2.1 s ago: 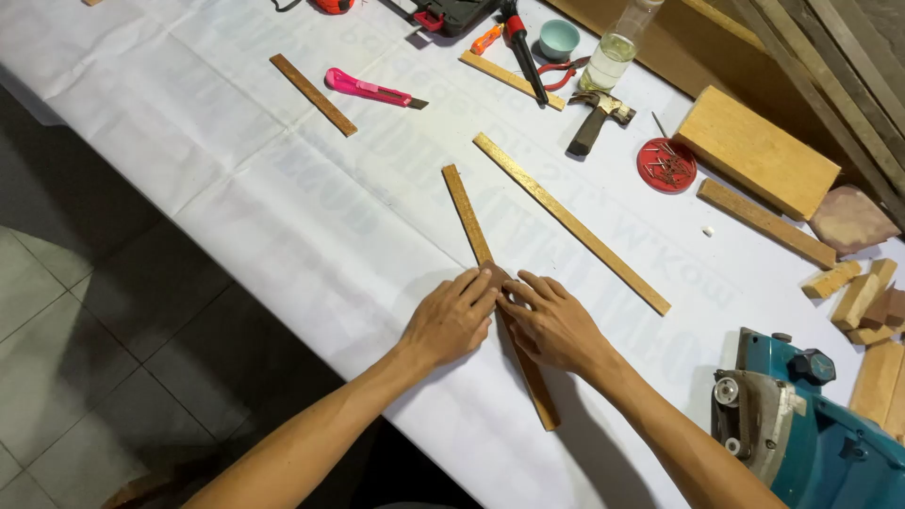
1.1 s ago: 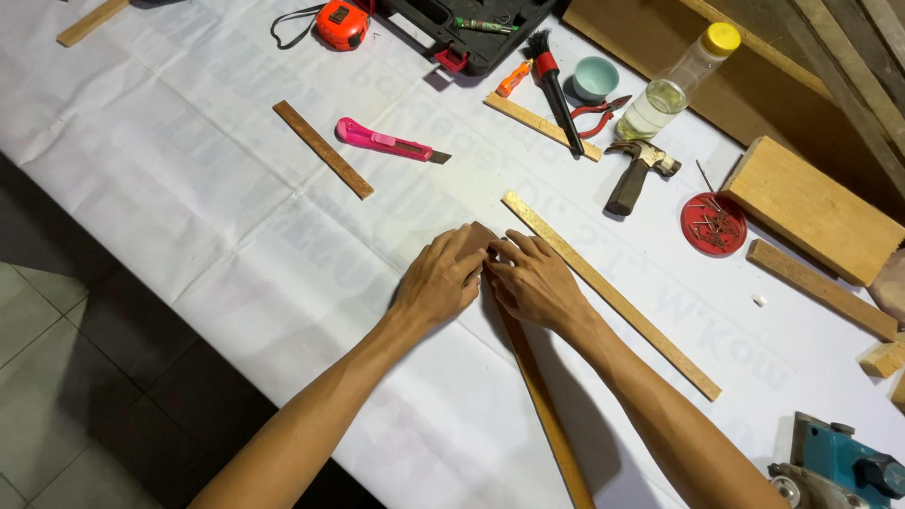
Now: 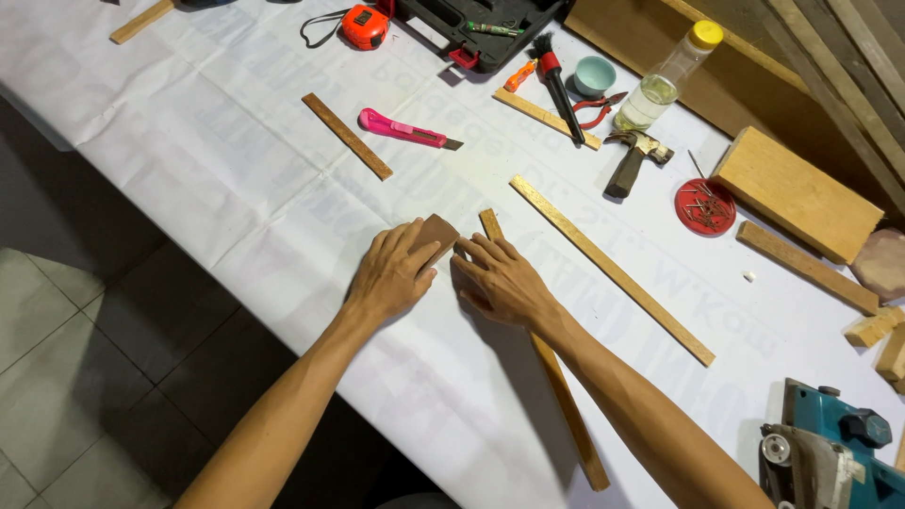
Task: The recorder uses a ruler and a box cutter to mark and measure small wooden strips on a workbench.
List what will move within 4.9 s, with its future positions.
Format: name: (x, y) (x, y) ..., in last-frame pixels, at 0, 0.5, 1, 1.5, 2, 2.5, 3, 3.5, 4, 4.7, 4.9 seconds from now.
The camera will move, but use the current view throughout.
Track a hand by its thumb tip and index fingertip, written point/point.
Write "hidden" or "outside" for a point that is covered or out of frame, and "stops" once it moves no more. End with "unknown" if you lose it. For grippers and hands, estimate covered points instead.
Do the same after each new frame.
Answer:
brown sanding block: (427, 243) (429, 240) (429, 240) (429, 240) (429, 240) (429, 240) (429, 240) (418, 233) (451, 239) (518, 287) (515, 278)
long thin wooden strip: (543, 345) (549, 339) (559, 325) (562, 310) (550, 313) (544, 322) (536, 326) stops
left hand: (433, 272)/(435, 242) (531, 320)/(536, 301) (547, 304)/(548, 282) (561, 274)/(541, 261) (542, 281)/(525, 264) (538, 290)/(518, 281) (471, 297)/(467, 276) (423, 261)/(414, 229) (445, 263)/(447, 222) (527, 327)/(528, 294) (521, 314)/(521, 284)
right hand: (468, 295)/(456, 255) (553, 341)/(561, 333) (558, 337)/(569, 318) (566, 322)/(574, 306) (546, 325)/(551, 309) (540, 334)/(542, 315) (494, 309)/(489, 264) (437, 258)/(423, 222) (460, 251)/(452, 230) (540, 323)/(533, 296) (529, 317)/(528, 284)

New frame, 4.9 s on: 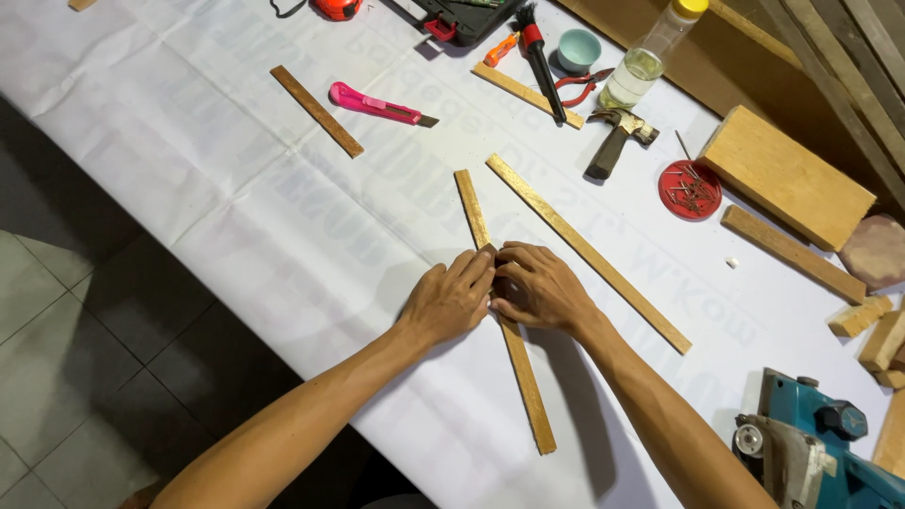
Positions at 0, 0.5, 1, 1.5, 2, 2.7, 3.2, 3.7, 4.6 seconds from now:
brown sanding block: (485, 263) (471, 222) (475, 253) (462, 217) (463, 232) (464, 231) (463, 246) (459, 241) (468, 251)
left hand: (486, 299)/(486, 269) (464, 247)/(469, 227) (475, 291)/(476, 262) (455, 246)/(458, 232) (467, 261)/(459, 246) (466, 258)/(470, 235) (468, 276)/(470, 252) (463, 273)/(468, 249) (473, 281)/(475, 261)
right hand: (495, 303)/(496, 269) (486, 299)/(484, 227) (488, 296)/(488, 264) (471, 257)/(474, 219) (473, 299)/(477, 235) (488, 337)/(480, 233) (478, 320)/(483, 254) (475, 307)/(476, 251) (487, 315)/(485, 262)

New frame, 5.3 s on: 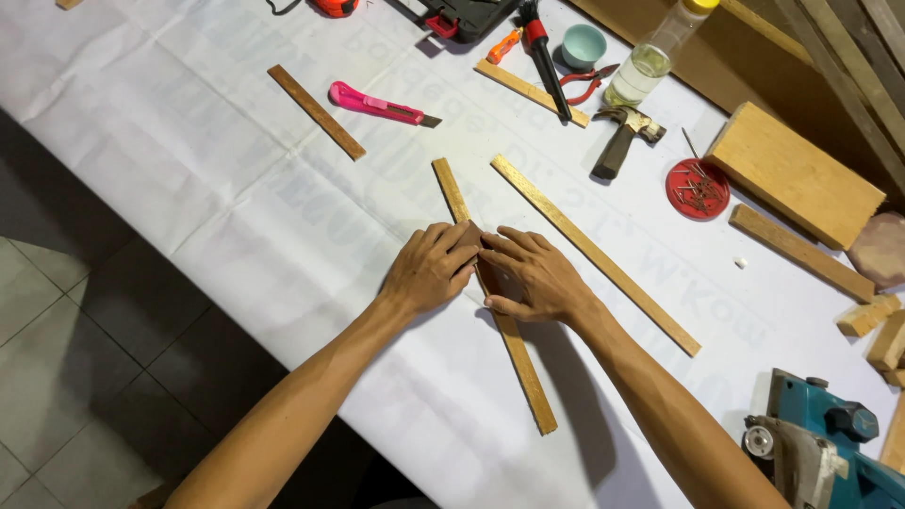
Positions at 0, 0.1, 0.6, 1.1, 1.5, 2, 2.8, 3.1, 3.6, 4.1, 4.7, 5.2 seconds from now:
brown sanding block: (465, 239) (457, 220) (445, 204) (485, 290) (470, 251) (437, 163) (483, 288) (470, 272) (432, 174) (441, 194) (501, 312) (479, 291)
left hand: (470, 270)/(473, 247) (461, 251)/(464, 229) (449, 230)/(452, 211) (491, 324)/(495, 303) (475, 283)/(477, 265) (441, 190)/(444, 175) (484, 324)/(487, 307) (474, 306)/(477, 288) (435, 206)/(438, 189) (443, 225)/(446, 210) (507, 346)/(506, 331) (484, 323)/(484, 310)
right hand: (484, 303)/(482, 249) (474, 282)/(474, 232) (462, 259)/(463, 212) (510, 344)/(506, 302) (491, 303)/(489, 264) (461, 209)/(455, 174) (514, 337)/(499, 303) (497, 317)/(488, 286) (453, 216)/(451, 192) (468, 238)/(458, 208) (532, 358)/(519, 323) (505, 333)/(497, 303)

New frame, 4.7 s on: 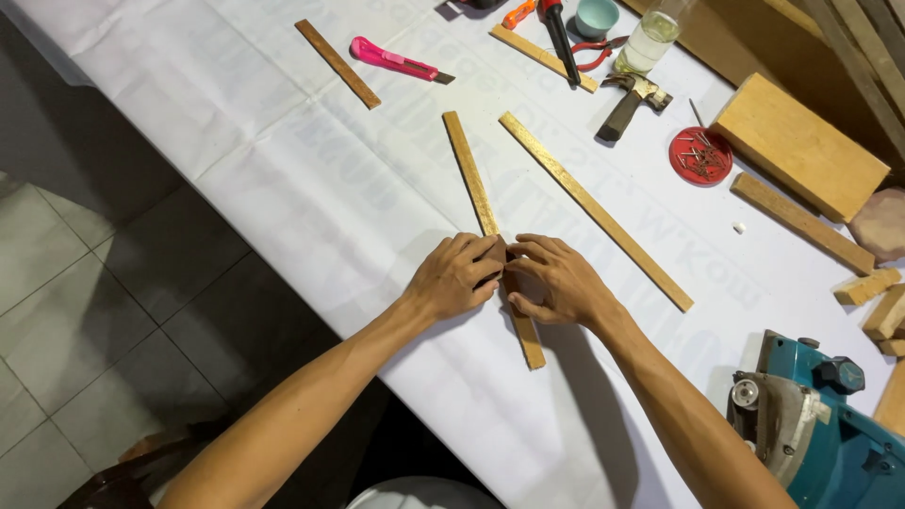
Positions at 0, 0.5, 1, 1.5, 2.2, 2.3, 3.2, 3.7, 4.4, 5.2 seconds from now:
brown sanding block: (491, 254) (472, 236) (430, 126) (437, 138) (470, 236) (468, 232) (424, 104) (428, 154) (430, 154) (440, 188)
left hand: (494, 285)/(494, 272) (474, 265)/(475, 253) (431, 154)/(434, 140) (435, 163)/(438, 151) (470, 269)/(472, 255) (469, 262)/(471, 250) (424, 131)/(427, 117) (435, 191)/(432, 158) (436, 185)/(439, 153) (445, 222)/(448, 190)
right hand: (516, 297)/(507, 267) (493, 275)/(488, 249) (450, 162)/(446, 141) (467, 185)/(452, 151) (503, 279)/(487, 249) (500, 273)/(485, 243) (445, 145)/(440, 116) (448, 189)/(445, 153) (452, 189)/(453, 162) (450, 222)/(450, 170)

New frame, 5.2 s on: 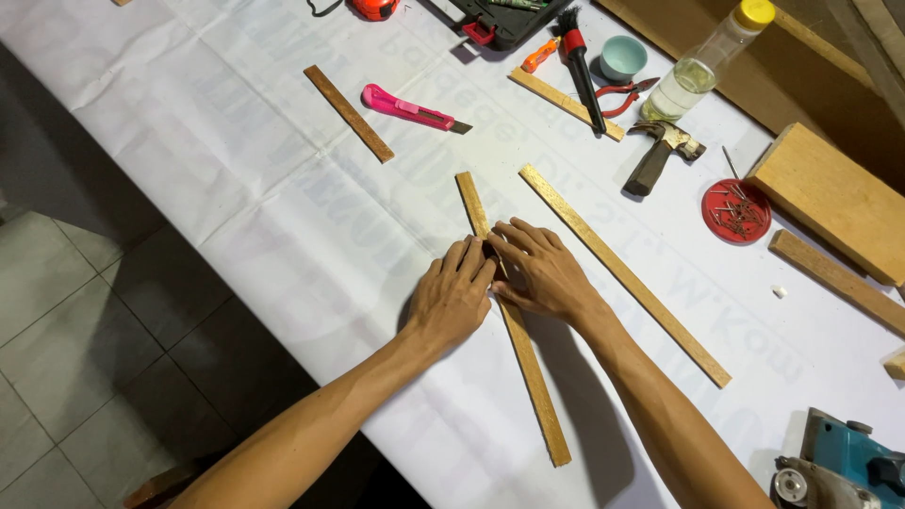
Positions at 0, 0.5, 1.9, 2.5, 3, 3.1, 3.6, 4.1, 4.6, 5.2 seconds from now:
brown sanding block: (479, 254) (463, 190) (463, 189) (489, 265) (474, 209) (469, 195) (486, 229) (518, 324) (583, 338) (643, 394)
left hand: (485, 294)/(488, 258) (465, 217)/(472, 183) (466, 217)/(473, 182) (488, 308)/(494, 281) (473, 242)/(480, 208) (467, 225)/(477, 189) (483, 265)/(492, 231) (516, 380)/(529, 347) (556, 385)/(574, 352) (632, 430)/(638, 417)
right hand: (490, 291)/(490, 233) (495, 306)/(499, 220) (505, 315)/(494, 241) (505, 293)/(495, 255) (507, 309)/(488, 204) (510, 312)/(492, 208) (503, 298)/(504, 217) (546, 363)/(535, 326) (593, 381)/(583, 319) (665, 440)/(667, 400)

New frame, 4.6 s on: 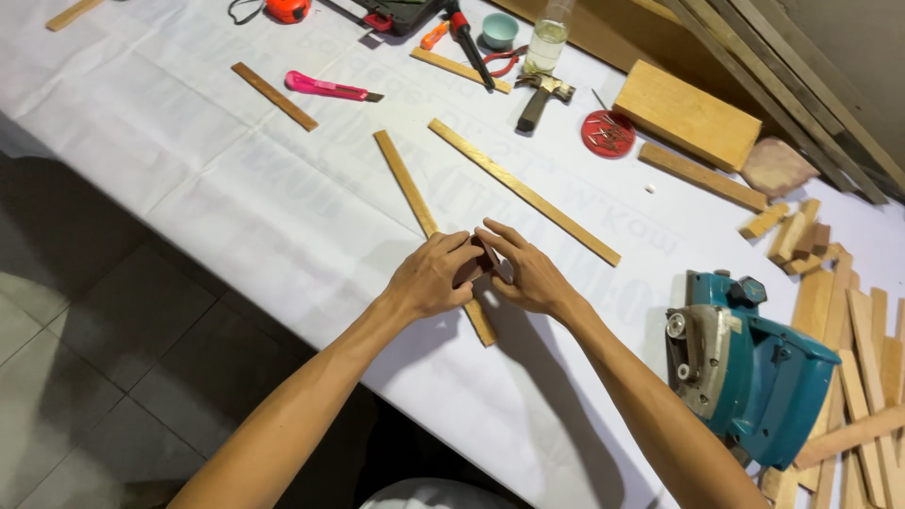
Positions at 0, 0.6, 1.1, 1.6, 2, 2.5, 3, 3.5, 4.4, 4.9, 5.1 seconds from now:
brown sanding block: (489, 256) (550, 299) (530, 312) (530, 312) (530, 312) (530, 312) (530, 312) (530, 312) (530, 312) (518, 305) (529, 301)
long thin wooden strip: (434, 238) (434, 238) (434, 238) (413, 238) (396, 218) (343, 189) (309, 173) (317, 177) stops
left hand: (465, 286)/(474, 255) (536, 318)/(540, 307) (493, 269)/(503, 247) (412, 243)/(424, 229) (401, 227)/(403, 225) (363, 199)/(349, 191) (325, 164)/(323, 143) (340, 178)/(339, 149) (415, 241)/(422, 195) (490, 308)/(498, 266) (507, 327)/(510, 285)
right hand: (495, 278)/(479, 230) (565, 323)/(561, 291) (526, 275)/(527, 245) (435, 258)/(445, 239) (417, 256)/(429, 249) (388, 186)/(391, 176) (359, 155)/(347, 133) (353, 163)/(346, 136) (457, 260)/(461, 223) (525, 325)/(526, 286) (530, 324)/(531, 290)

